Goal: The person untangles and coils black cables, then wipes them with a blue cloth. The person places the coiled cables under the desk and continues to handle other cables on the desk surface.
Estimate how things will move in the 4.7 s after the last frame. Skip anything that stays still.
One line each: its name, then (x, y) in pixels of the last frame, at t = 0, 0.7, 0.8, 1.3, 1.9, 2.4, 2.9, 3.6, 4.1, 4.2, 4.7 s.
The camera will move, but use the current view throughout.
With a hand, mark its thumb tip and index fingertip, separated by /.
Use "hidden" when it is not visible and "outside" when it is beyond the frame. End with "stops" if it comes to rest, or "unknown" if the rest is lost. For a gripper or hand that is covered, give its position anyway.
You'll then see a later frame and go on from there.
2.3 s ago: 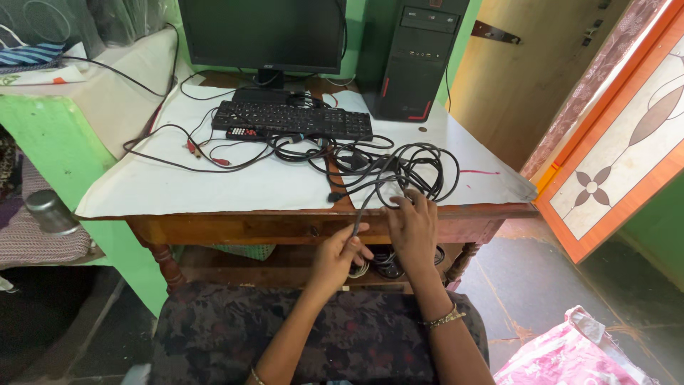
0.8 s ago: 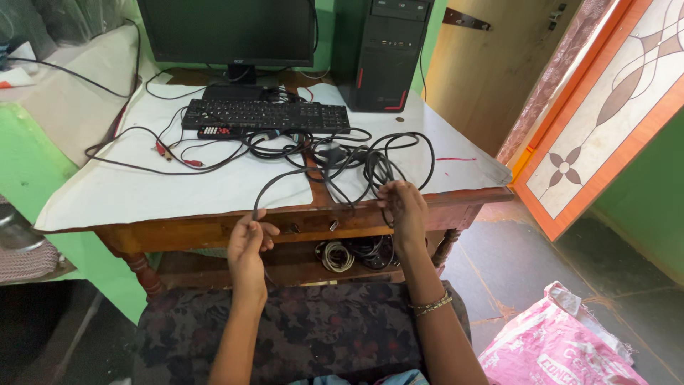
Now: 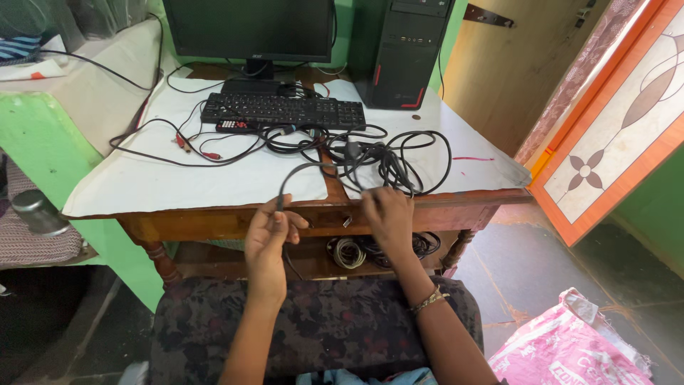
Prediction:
long black power cord with two-pin plug: (337, 167) (326, 188) (329, 187) (360, 203) (386, 206) (364, 175) (342, 163) (334, 112) (321, 122) (325, 124) (337, 133)
looped black connector cable: (411, 163) (421, 162) (425, 161) (420, 162) (421, 163) (399, 163) (384, 161) (385, 121) (411, 126) (415, 131) (405, 126)
left hand: (281, 213)/(292, 201) (222, 213)/(229, 199) (231, 213)/(242, 201) (304, 215)/(284, 195) (375, 217)/(362, 209) (325, 178)/(319, 183) (291, 151)/(281, 151) (253, 103)/(245, 107) (203, 96)/(194, 107) (200, 99)/(192, 109) (267, 124)/(264, 123)
right hand: (363, 195)/(373, 195) (410, 179)/(399, 182) (422, 181)/(409, 185) (444, 184)/(428, 183) (441, 186)/(427, 186) (392, 187)/(398, 175) (367, 196)/(386, 193) (396, 111)/(399, 123) (442, 126)/(440, 133) (443, 129)/(439, 137) (425, 115)/(425, 123)

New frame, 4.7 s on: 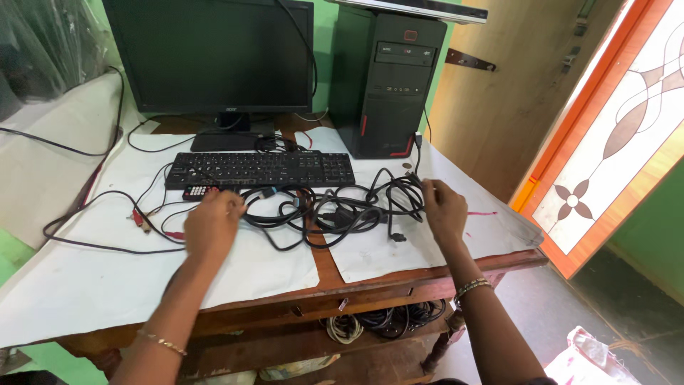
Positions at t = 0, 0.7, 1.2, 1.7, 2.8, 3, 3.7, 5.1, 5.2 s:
long black power cord with two-pin plug: (326, 209) (372, 183) (325, 170) (273, 170) (180, 193) (204, 199) (241, 195) (262, 148) (307, 237)
looped black connector cable: (404, 195) (408, 190) (408, 190) (441, 188) (412, 204) stops
bundled black power cable with bulky plug: (344, 218) (344, 218) (346, 220) (341, 217) (330, 237) (333, 239) (324, 304) stops
left hand: (243, 205)/(240, 203) (367, 189)/(353, 172) (294, 159)/(301, 157) (204, 129)/(219, 137) (117, 135)/(145, 139) (156, 147)/(174, 151) (206, 133)/(233, 140) (222, 174)/(252, 177) (246, 177)/(272, 182)
right hand: (425, 182)/(426, 188) (379, 206)/(377, 204) (377, 224)/(385, 215) (409, 208)/(414, 196) (365, 246)/(377, 234) (377, 243)/(382, 232) (329, 266)/(322, 266) (470, 239)/(451, 240) (466, 242)/(456, 237)

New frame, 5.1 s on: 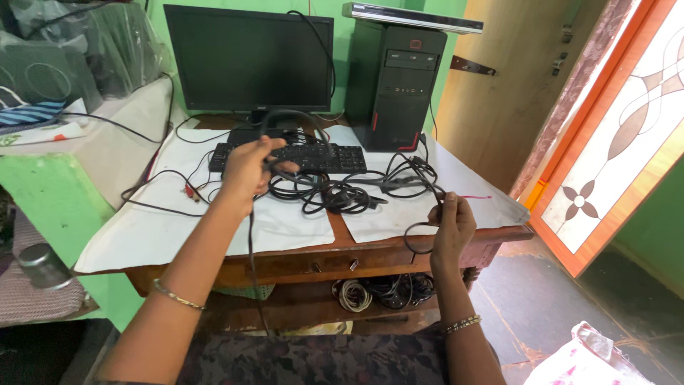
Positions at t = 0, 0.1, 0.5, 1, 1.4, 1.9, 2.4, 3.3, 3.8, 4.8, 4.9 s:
long black power cord with two-pin plug: (294, 120) (325, 189) (389, 211) (385, 219) (387, 226) (424, 214) (377, 178) (383, 227) (363, 224) (354, 347) (352, 345)
left hand: (265, 137)/(285, 143) (283, 139)/(300, 147) (366, 193)/(363, 207) (369, 196)/(357, 204) (372, 199)/(365, 207) (305, 218)/(302, 245) (273, 177)/(279, 205) (378, 221)/(370, 227) (375, 222)/(367, 229) (330, 338)/(338, 345) (334, 351)/(343, 356)
right hand: (452, 194)/(439, 198) (449, 197)/(442, 195) (416, 208)/(387, 187) (377, 231)/(364, 205) (396, 210)/(386, 223) (514, 212)/(500, 218) (412, 214)/(412, 213) (394, 223)/(404, 190) (426, 209)/(421, 208) outside outside

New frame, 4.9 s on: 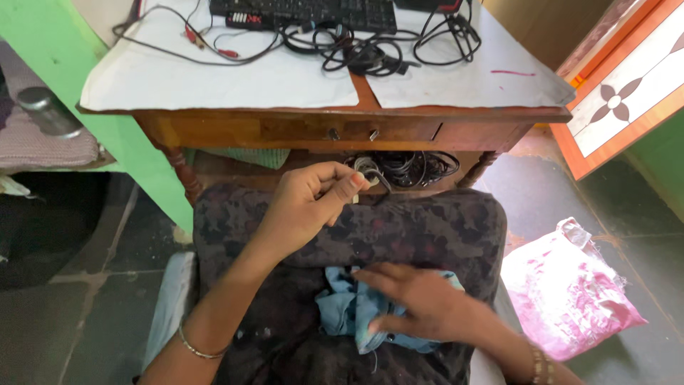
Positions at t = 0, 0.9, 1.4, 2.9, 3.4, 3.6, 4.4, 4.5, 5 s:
long black power cord with two-pin plug: (376, 180) (348, 157) (361, 77) (280, 24) (307, 18) (249, 18) (260, 15) (259, 17) (290, 5)
blue cloth: (379, 310) (388, 132) (378, 111) (405, 32) (417, 57) (408, 45) (390, 35) (392, 38) (425, 42)
left hand: (359, 181)/(365, 190) (359, 147)/(361, 138) (377, 76)/(366, 87) (343, 24)/(337, 25) (289, 29)/(289, 27) (329, 32)/outside (329, 32)/(325, 26) (327, 25)/(320, 23) (292, 10)/(286, 16)
right hand: (375, 323)/(361, 273) (352, 150)/(353, 81) (375, 90)/(363, 39) (373, 18)/outside (419, 17)/outside (394, 24)/outside (363, 30)/(346, 9) (369, 27)/(352, 4) (430, 1)/outside

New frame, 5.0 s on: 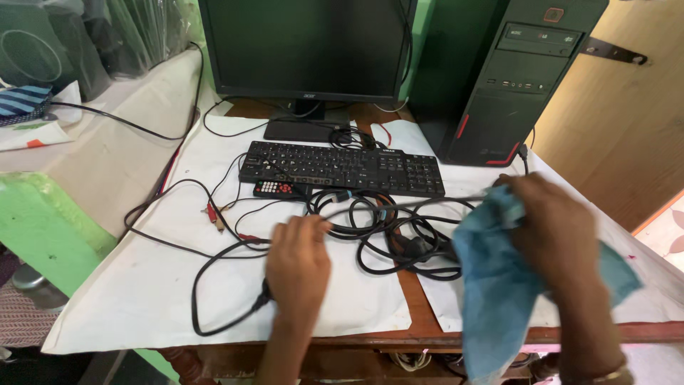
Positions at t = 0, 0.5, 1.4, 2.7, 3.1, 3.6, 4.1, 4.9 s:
long black power cord with two-pin plug: (326, 216) (277, 254) (287, 242) (264, 251) (265, 246) (259, 249) (258, 249) (311, 230)
blue cloth: (513, 273) (520, 271) (489, 279) (489, 275) (478, 280) (528, 271) (495, 272) (508, 272)
left hand: (328, 220)/(321, 224) (342, 229)/(334, 206) (357, 236)/(350, 233) (377, 250)/(376, 226) (364, 238)/(359, 238) (321, 234)/(324, 214) (366, 238)/(348, 195) (321, 232)/(322, 229)
right hand: (510, 214)/(498, 187) (510, 206)/(501, 183) (484, 228)/(459, 197) (433, 244)/(413, 220) (462, 238)/(439, 206) (521, 202)/(513, 183) (434, 246)/(407, 220) (513, 221)/(490, 189)

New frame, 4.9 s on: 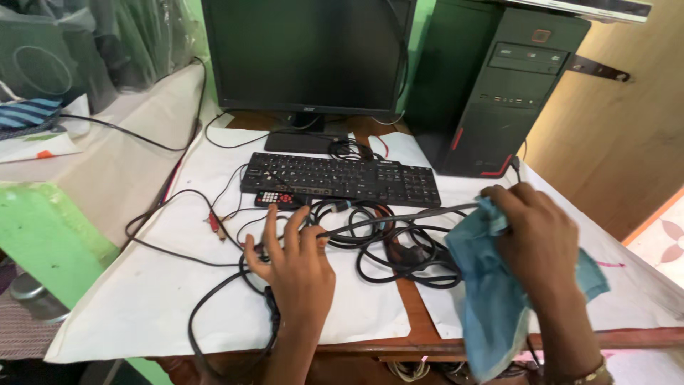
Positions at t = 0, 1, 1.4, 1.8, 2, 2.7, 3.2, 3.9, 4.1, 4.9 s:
long black power cord with two-pin plug: (310, 237) (264, 259) (258, 257) (251, 256) (247, 263) (253, 261) (247, 258) (235, 263) (236, 265) (252, 261)
blue cloth: (502, 276) (477, 277) (491, 266) (501, 269) (494, 270) (475, 276) (534, 277) (492, 267) (474, 268) (471, 257)
left hand: (319, 239)/(321, 236) (368, 250)/(360, 253) (333, 234)/(330, 242) (331, 233)/(327, 231) (359, 244)/(348, 221) (371, 249)/(361, 253) (342, 234)/(334, 240) (371, 246)/(371, 212) (370, 254)/(382, 225) (358, 254)/(355, 257)
right hand: (506, 227)/(484, 196) (415, 256)/(391, 230) (486, 222)/(462, 194) (490, 226)/(465, 197) (459, 233)/(429, 213) (448, 242)/(426, 214) (518, 235)/(492, 209) (430, 248)/(407, 229) (413, 261)/(390, 239) (454, 232)/(460, 212)

